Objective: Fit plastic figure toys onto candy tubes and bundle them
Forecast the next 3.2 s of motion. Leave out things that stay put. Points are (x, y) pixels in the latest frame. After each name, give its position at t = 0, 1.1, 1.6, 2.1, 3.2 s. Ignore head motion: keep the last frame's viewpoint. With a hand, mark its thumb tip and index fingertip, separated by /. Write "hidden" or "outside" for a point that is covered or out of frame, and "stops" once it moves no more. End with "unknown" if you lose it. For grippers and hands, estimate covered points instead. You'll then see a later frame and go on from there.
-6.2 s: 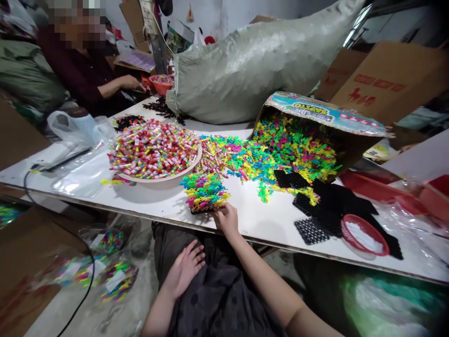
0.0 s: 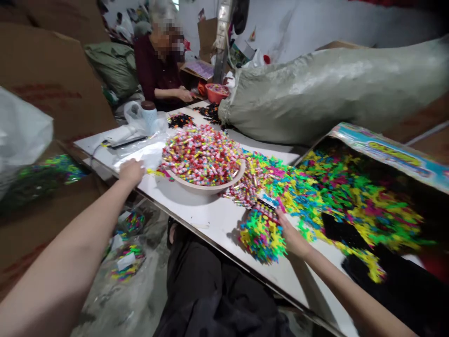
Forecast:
clear plastic bag: hidden (144, 154) (146, 218) outside outside
left hand: (148, 168)/(145, 166) (145, 141)/(135, 137) unknown

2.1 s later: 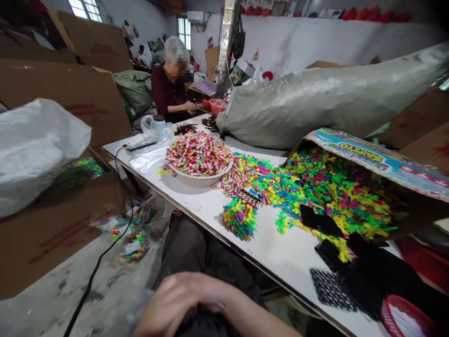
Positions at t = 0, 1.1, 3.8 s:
clear plastic bag: (146, 309) (197, 252) (431, 34)
left hand: (193, 290)/(202, 282) (211, 244)/(208, 243) (287, 153)/(290, 157)
right hand: (176, 287)/(170, 282) (222, 242)/(223, 244) unknown

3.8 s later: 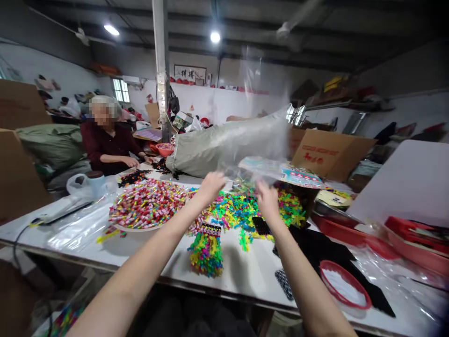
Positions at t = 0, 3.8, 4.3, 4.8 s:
bundle of colorful figure candy tubes in a black holder: (207, 250) hidden hidden (211, 240)
clear plastic bag: (254, 126) (205, 217) (207, 218) (209, 231)
left hand: (221, 186)/(223, 189) (189, 235)/(192, 232) (196, 240)/(195, 241) (190, 243)/(189, 245)

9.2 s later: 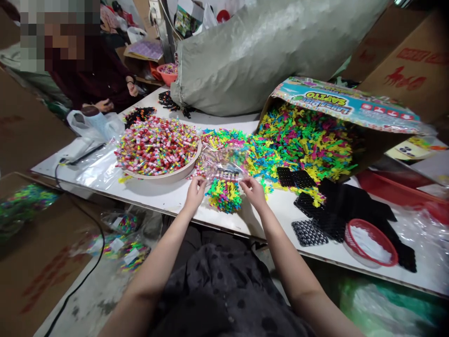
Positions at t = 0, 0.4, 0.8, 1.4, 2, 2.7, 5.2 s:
bundle of colorful figure candy tubes in a black holder: (225, 192) (225, 192) (226, 200) (238, 208) (240, 211) (242, 222) (216, 208)
clear plastic bag: (224, 170) (226, 179) (225, 191) (236, 206) (235, 211) (242, 223) (220, 201)
left hand: (205, 181)/(205, 182) (203, 195)/(201, 190) (197, 192)/(199, 199) (212, 199)/(207, 201) (239, 243)/(246, 236) (245, 253)/(241, 252) (207, 227)/(197, 207)
right hand: (241, 183)/(241, 184) (247, 193)/(247, 194) (251, 189)/(250, 199) (261, 198)/(263, 203) (269, 216)/(269, 215) (275, 225)/(275, 215) (227, 205)/(221, 204)

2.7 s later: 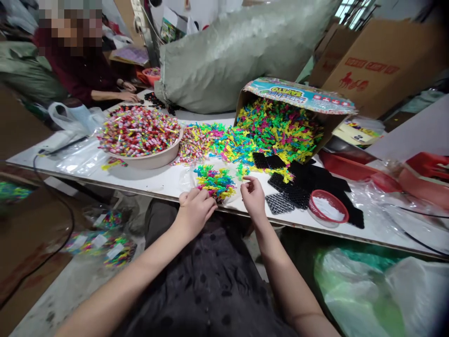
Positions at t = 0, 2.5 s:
bundle of colorful figure candy tubes in a black holder: (214, 183) (197, 185)
clear plastic bag: (214, 184) (200, 179)
left hand: (215, 205)/(212, 205) (189, 204)/(180, 187)
right hand: (241, 185)/(243, 179) (206, 181)/(202, 183)

